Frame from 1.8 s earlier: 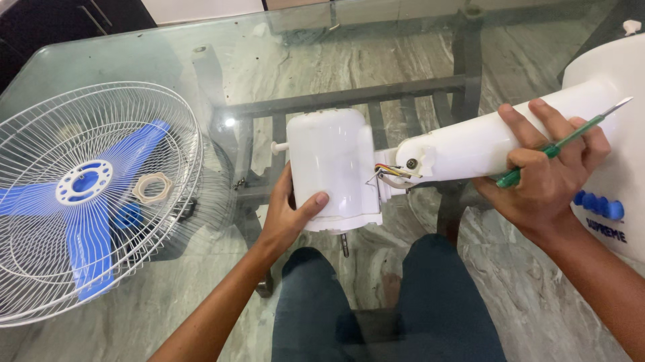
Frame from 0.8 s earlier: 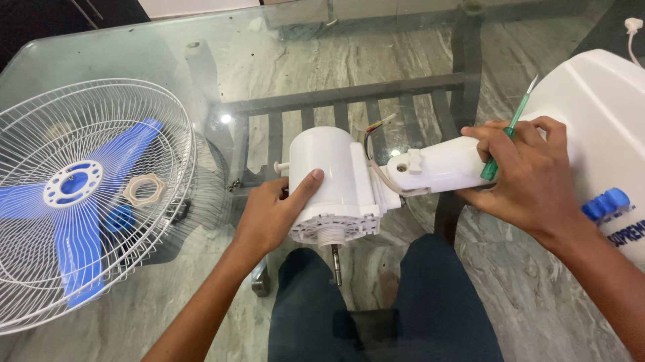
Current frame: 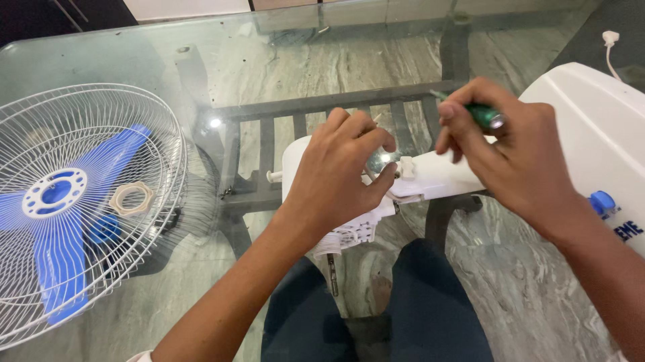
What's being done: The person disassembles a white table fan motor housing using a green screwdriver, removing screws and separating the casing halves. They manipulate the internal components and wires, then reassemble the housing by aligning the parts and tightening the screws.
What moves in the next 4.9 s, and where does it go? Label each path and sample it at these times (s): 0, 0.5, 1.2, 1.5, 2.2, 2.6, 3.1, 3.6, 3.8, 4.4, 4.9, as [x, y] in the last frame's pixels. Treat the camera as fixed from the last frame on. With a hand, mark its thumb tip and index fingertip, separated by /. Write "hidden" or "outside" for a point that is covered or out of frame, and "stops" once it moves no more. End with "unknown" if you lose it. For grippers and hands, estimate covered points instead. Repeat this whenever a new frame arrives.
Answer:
white table fan body: [453, 173] [483, 155] [483, 145] [474, 151] [480, 146] [471, 148] stops
green screwdriver: [474, 112] [407, 136] [401, 137] [388, 137] [397, 134] [436, 235] [419, 246] stops
white wing knob screw: [407, 168] [409, 166] [408, 163] [410, 165] [409, 165] [406, 157] stops
white cable with colored wire ends: [371, 166] [374, 141] [371, 139] [367, 138] [367, 135] [367, 133] [367, 134] [367, 130] [380, 165] [431, 215] [420, 223]
left hand: [389, 175]/[385, 156] [408, 208]/[385, 176] [407, 201]/[382, 173] [410, 199]/[386, 170] [406, 200]/[376, 175] [406, 195]/[378, 172] [404, 195]/[378, 172] [376, 184]/[360, 173] [390, 183]/[378, 166] [443, 262]/[438, 251] [470, 329]/[448, 313]
right hand: [434, 124]/[440, 131] [397, 176]/[410, 156] [408, 182]/[392, 158] [415, 180]/[392, 158] [418, 177]/[400, 151] [438, 251]/[443, 240] [435, 224]/[437, 199] [417, 175]/[405, 148] [430, 169]/[424, 152] [467, 168]/[425, 205] [438, 238]/[427, 240]

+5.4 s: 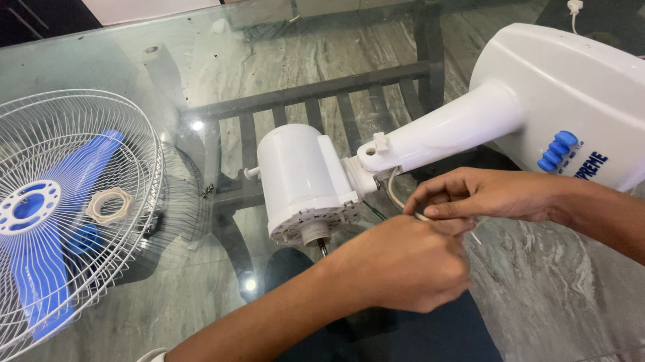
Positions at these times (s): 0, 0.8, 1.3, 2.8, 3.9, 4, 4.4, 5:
white table fan body: [447, 130] [445, 131] [445, 126] [440, 137] [449, 138] [449, 134] [462, 126] [457, 131]
white wing knob screw: [381, 143] [381, 143] [381, 143] [379, 154] [388, 156] stops
white cable with colored wire ends: [405, 208] [402, 182] [398, 191] [406, 223] stops
left hand: [451, 282]/[433, 277] [378, 172]/[377, 131] [379, 172]/[371, 134] [379, 198]/[357, 171] [380, 198]/[357, 153] [379, 200]/[356, 155] [380, 204]/[360, 151] [379, 203]/[362, 152]
right hand: [423, 214]/[411, 217] [430, 172]/[429, 169] [405, 202]/[417, 192] [386, 161]/[370, 143] [388, 182]/[386, 147] [378, 175]/[388, 152] [373, 172]/[393, 148] [411, 168]/[383, 171]

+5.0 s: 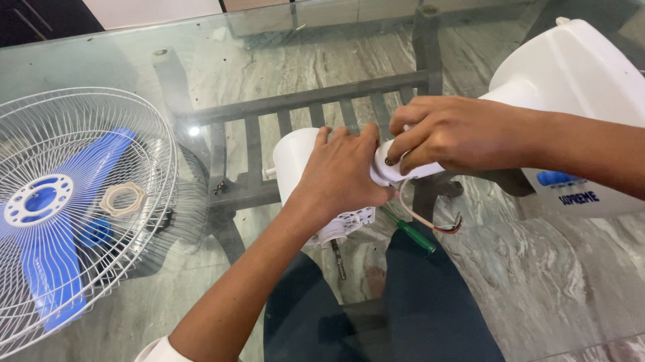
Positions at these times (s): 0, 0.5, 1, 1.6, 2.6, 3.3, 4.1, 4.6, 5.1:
right hand: [422, 165]/[395, 167] [417, 170]/[393, 157] [411, 172]/[390, 151] [412, 167]/[391, 160] [409, 171]/[392, 152] [418, 171]/[377, 165] [407, 178]/[391, 153] [409, 170]/[383, 151] [409, 174]/[382, 148]

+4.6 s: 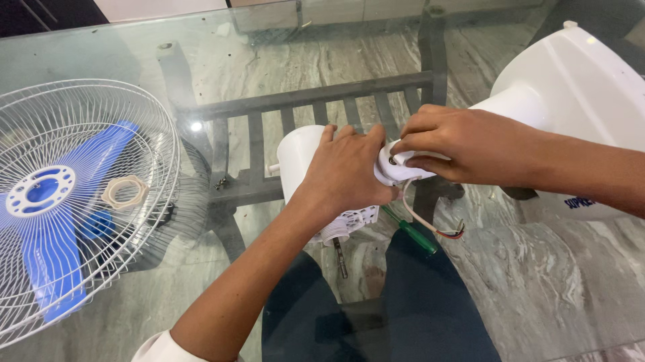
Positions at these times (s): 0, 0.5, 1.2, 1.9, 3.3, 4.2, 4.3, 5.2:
white wing knob screw: [405, 156] [407, 153] [408, 153] [404, 150] [407, 156] [408, 156] [409, 153] [448, 162]
right hand: [418, 169]/[393, 149] [419, 173]/[392, 147] [428, 169]/[406, 168] [429, 160]/[398, 160] [412, 178]/[401, 151] [426, 173]/[400, 156] [416, 173]/[399, 143] [455, 165]/[448, 147]

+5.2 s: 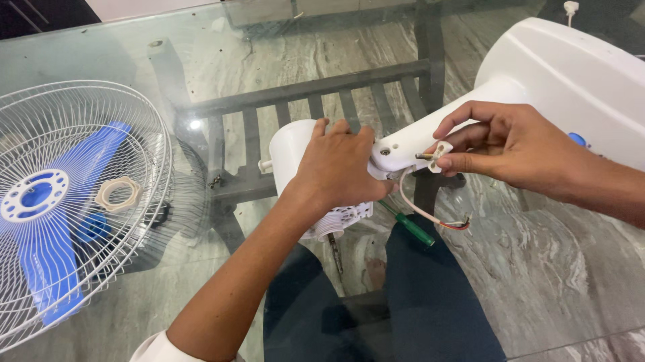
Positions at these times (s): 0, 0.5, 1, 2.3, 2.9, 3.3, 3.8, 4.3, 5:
white table fan body: [448, 128] [463, 121] [459, 124] [457, 122] [454, 130] [453, 129] [459, 124] [463, 124] [458, 118]
green screwdriver: [405, 220] [405, 220] [405, 220] [405, 220] [405, 220] [405, 220] [406, 214] [454, 213] [435, 141]
white wing knob screw: [436, 157] [447, 140] [436, 160] [471, 189] [462, 191] stops
left hand: [390, 191]/[366, 145] [389, 191]/[373, 144] [386, 191]/[374, 148] [397, 202]/[376, 160] [392, 192]/[368, 158] [395, 191]/[369, 156] [397, 192]/[369, 156] [397, 194]/[374, 149] [401, 184]/[377, 146]
right hand: [445, 160]/[439, 142] [446, 153]/[448, 132] [433, 170]/[451, 158] [467, 188]/[474, 173] [456, 158]/[427, 116] [454, 160]/[430, 115] [416, 246]/[421, 225] [465, 211]/[458, 200] [441, 144]/[454, 122]

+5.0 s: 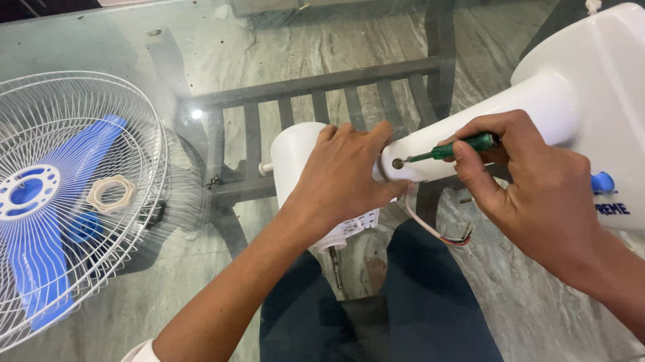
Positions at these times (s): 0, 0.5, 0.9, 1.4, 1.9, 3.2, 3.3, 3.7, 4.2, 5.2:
white table fan body: [474, 126] [470, 126] [468, 130] [467, 133] [474, 130] [472, 135] [471, 132] [471, 127] [473, 126] [459, 133]
green screwdriver: [448, 150] [436, 149] [436, 140] [427, 137] [452, 140] [468, 166] [465, 165] [474, 163] [476, 181] [435, 137]
left hand: [409, 194]/[384, 151] [408, 196]/[381, 156] [408, 196]/[381, 159] [408, 198]/[383, 160] [412, 198]/[385, 153] [426, 159]/[393, 177] [423, 160]/[388, 178] [418, 153]/[385, 171] [426, 157]/[394, 171] [419, 150]/[398, 172]
right hand: [455, 154]/[471, 131] [438, 148]/[458, 130] [434, 129]/[454, 117] [422, 137]/[438, 119] [460, 126]/[475, 124] [484, 167]/[502, 167] [484, 168]/[503, 168] [483, 172]/[513, 170] [450, 191]/[468, 176] [412, 140]/[430, 126]

